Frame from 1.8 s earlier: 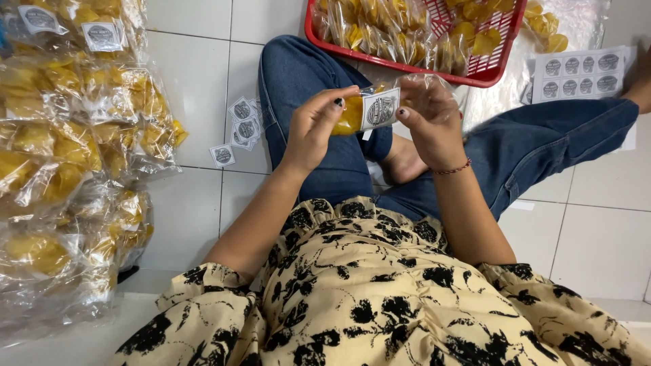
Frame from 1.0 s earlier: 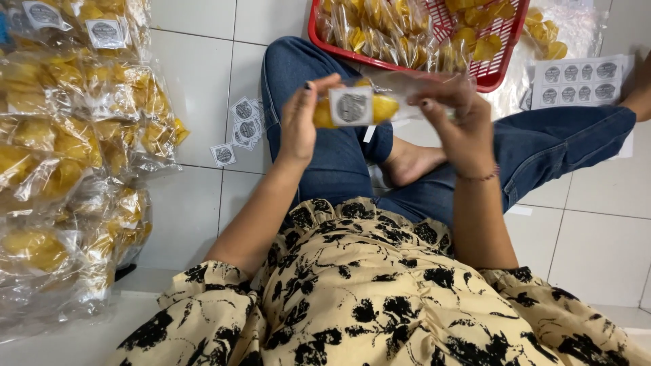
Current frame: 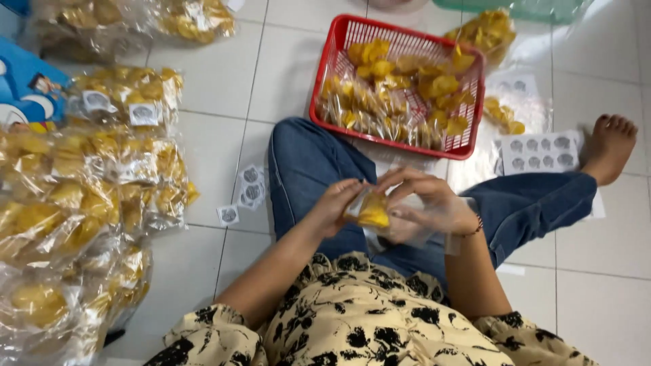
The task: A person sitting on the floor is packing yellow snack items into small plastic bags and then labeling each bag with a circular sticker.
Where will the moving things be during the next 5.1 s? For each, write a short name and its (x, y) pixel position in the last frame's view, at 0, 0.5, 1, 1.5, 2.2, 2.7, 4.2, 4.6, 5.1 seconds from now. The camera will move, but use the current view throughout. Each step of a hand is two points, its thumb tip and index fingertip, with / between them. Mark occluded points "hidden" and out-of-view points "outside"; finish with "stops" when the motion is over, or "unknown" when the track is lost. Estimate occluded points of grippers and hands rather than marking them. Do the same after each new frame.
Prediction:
small clear bag of yellow chips: (384, 211) (373, 199) (383, 197) (376, 191) (401, 159) (460, 88) (471, 71) hidden hidden
small clear bag of yellow chips: hidden hidden hidden hidden hidden hidden hidden (547, 91) (521, 94)
left hand: (361, 181)/(363, 188) (347, 172)/(354, 170) (369, 177)/(373, 163) (361, 171)/(373, 178) (385, 179)/(399, 144) (364, 109)/(371, 83) (315, 89)/(310, 69) stops
right hand: (391, 210)/(386, 201) (393, 203)/(400, 200) (402, 178)/(410, 176) (415, 178)/(413, 148) (428, 183)/(416, 142) (473, 98)/(478, 74) (463, 90)/(463, 90) (525, 92)/(575, 80) (541, 79)/(550, 74)

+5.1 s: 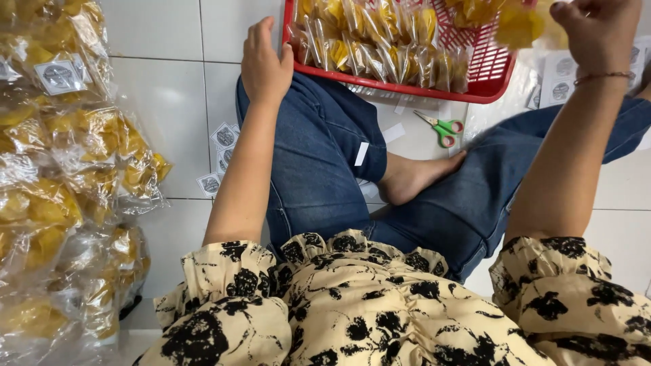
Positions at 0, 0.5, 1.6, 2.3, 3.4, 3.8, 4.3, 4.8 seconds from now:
small clear bag of yellow chips: (529, 25) (383, 118) (357, 170) (352, 193) (394, 148) (393, 169) (380, 163) (373, 161)
left hand: (284, 45)/(270, 19) (382, 131)/(365, 73) (326, 183)/(328, 128) (321, 219)/(339, 182) (232, 153)/(227, 144) (241, 160)/(222, 151) (240, 162)/(223, 151) (235, 146)/(228, 141)
right hand: (555, 3)/outside (411, 112)/(414, 105) (403, 214)/(410, 180) (411, 202)/(409, 204) (444, 152)/(431, 144) (434, 147)/(427, 134) (426, 149)/(413, 154) (416, 157)/(400, 154)

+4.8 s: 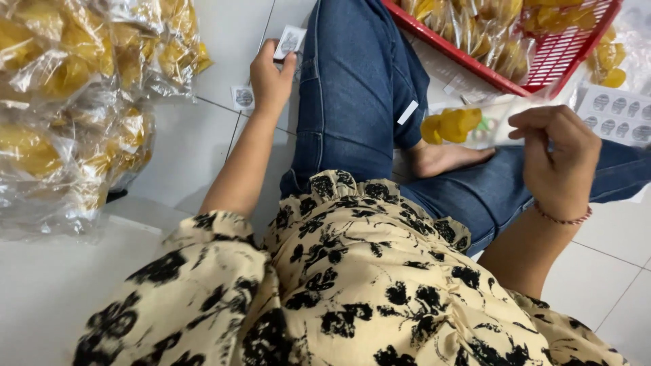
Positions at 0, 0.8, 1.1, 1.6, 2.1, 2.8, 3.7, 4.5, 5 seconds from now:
small clear bag of yellow chips: (473, 124) (433, 118) (453, 112) (445, 107) (442, 106) (446, 111) (450, 99) (445, 92) (437, 96)
square paper label with round logo: (290, 43) (454, 120) (563, 110) (509, 114) (566, 124) (514, 115) (472, 110) (459, 100) (446, 104)
left hand: (292, 58)/(287, 49) (402, 158)/(412, 81) (399, 136)/(409, 82) (391, 121)/(402, 64) (386, 119)/(402, 62) (391, 120)/(408, 64) (408, 106)/(411, 43) (415, 111)/(409, 65) (419, 115)/(411, 69)
right hand: (532, 134)/(518, 124) (477, 122)/(480, 115) (585, 112)/(589, 120) (537, 116)/(553, 107) (589, 132)/(609, 129) (540, 114)/(556, 100) (486, 117)/(495, 97) (485, 107)/(499, 97) (466, 106)/(473, 99)

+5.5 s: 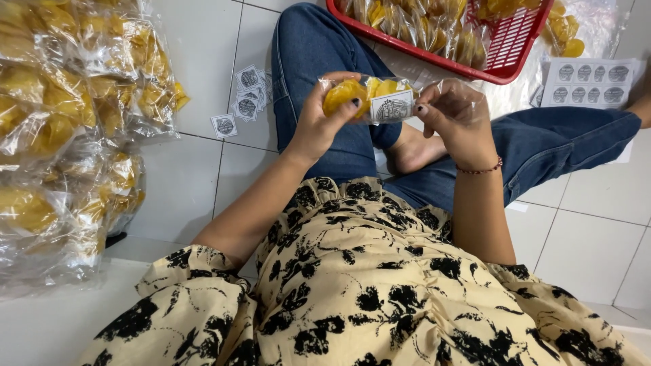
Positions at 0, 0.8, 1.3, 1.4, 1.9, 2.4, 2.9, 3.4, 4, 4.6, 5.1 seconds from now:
small clear bag of yellow chips: (384, 100) (375, 93) (377, 90) (377, 89) (379, 95) (379, 94) (383, 99) (379, 100) (378, 97) (381, 101) (391, 63)
square paper label with round logo: (392, 108) (377, 102) (385, 97) (387, 97) (390, 101) (390, 99) (388, 103) (384, 105) (382, 100) (382, 103) (360, 59)
left hand: (362, 105)/(357, 74) (344, 93)/(345, 70) (347, 94)/(345, 69) (347, 94)/(345, 70) (351, 100)/(351, 72) (353, 99)/(349, 72) (346, 96)/(354, 73) (353, 112)/(356, 75) (354, 109)/(357, 75) (353, 98)/(360, 71) (319, 46)/(323, 22)
right hand: (412, 107)/(419, 102) (400, 118)/(400, 105) (410, 102)/(413, 88) (412, 101)/(415, 87) (415, 104)/(416, 96) (411, 102)/(413, 90) (408, 104)/(409, 94) (406, 105)/(407, 91) (405, 105)/(407, 93) (400, 102)/(408, 82) (507, 82)/(516, 71)

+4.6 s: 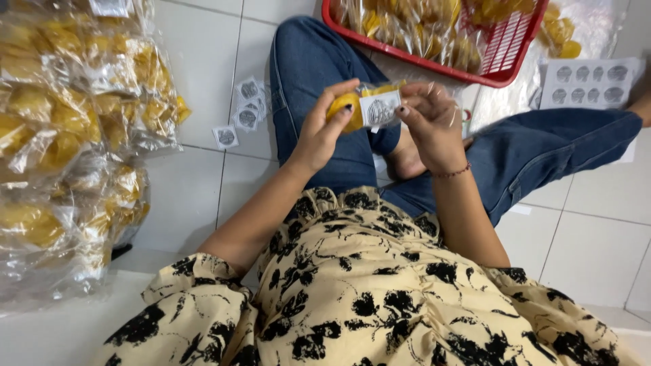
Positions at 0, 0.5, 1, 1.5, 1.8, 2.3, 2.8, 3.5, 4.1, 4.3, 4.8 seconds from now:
small clear bag of yellow chips: (378, 107) (385, 72) (414, 149) (418, 109) (401, 129) (428, 103) (428, 96) (427, 77) (442, 87) (440, 84) hidden
square paper label with round logo: (379, 109) (354, 69) (389, 122) hidden hidden hidden hidden hidden hidden hidden hidden
left hand: (350, 105)/(357, 79) (315, 57)/(319, 33) (377, 102)/(392, 89) (408, 121)/(409, 86) (396, 93)/(410, 98) (419, 77)/(433, 88) (411, 55)/(425, 68) (413, 46)/(431, 13) (421, 112)/(452, 51) (423, 102)/(455, 43) outside
right hand: (397, 107)/(405, 87) (499, 88)/(507, 77) (441, 147)/(432, 121) (441, 96)/(429, 87) (443, 107)/(432, 103) (457, 95)/(465, 56) (475, 64)/(466, 52) (465, 71)/(464, 66) (447, 108)/(444, 77) (456, 93)/(455, 69) outside

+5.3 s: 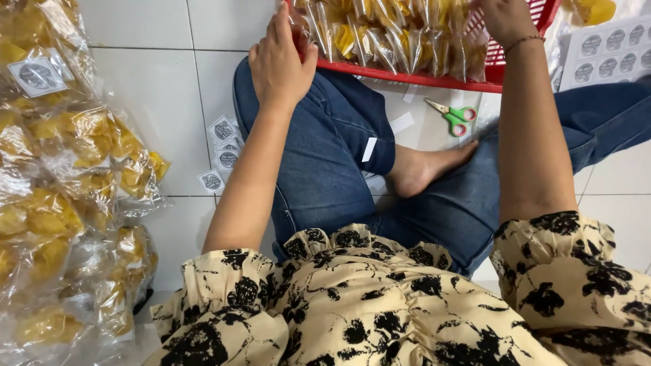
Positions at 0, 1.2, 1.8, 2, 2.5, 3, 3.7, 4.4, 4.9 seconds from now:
small clear bag of yellow chips: hidden outside (396, 54) (357, 85) (362, 138) (360, 168) (359, 165) (352, 171) (352, 168)
left hand: (310, 46)/(282, 6) (309, 50)/(281, 12) (378, 103)/(333, 44) (357, 112)/(329, 66) (339, 153)/(326, 122) (338, 175)/(329, 141) (333, 181)/(330, 146) (330, 188)/(325, 152) (333, 186)/(321, 155)
right hand: outside/(473, 2) outside (405, 110)/(415, 65) (385, 130)/(387, 94) (420, 122)/(430, 120) (424, 189)/(411, 174) (407, 159)/(398, 150) (401, 183)/(379, 165) (406, 171)/(382, 155)

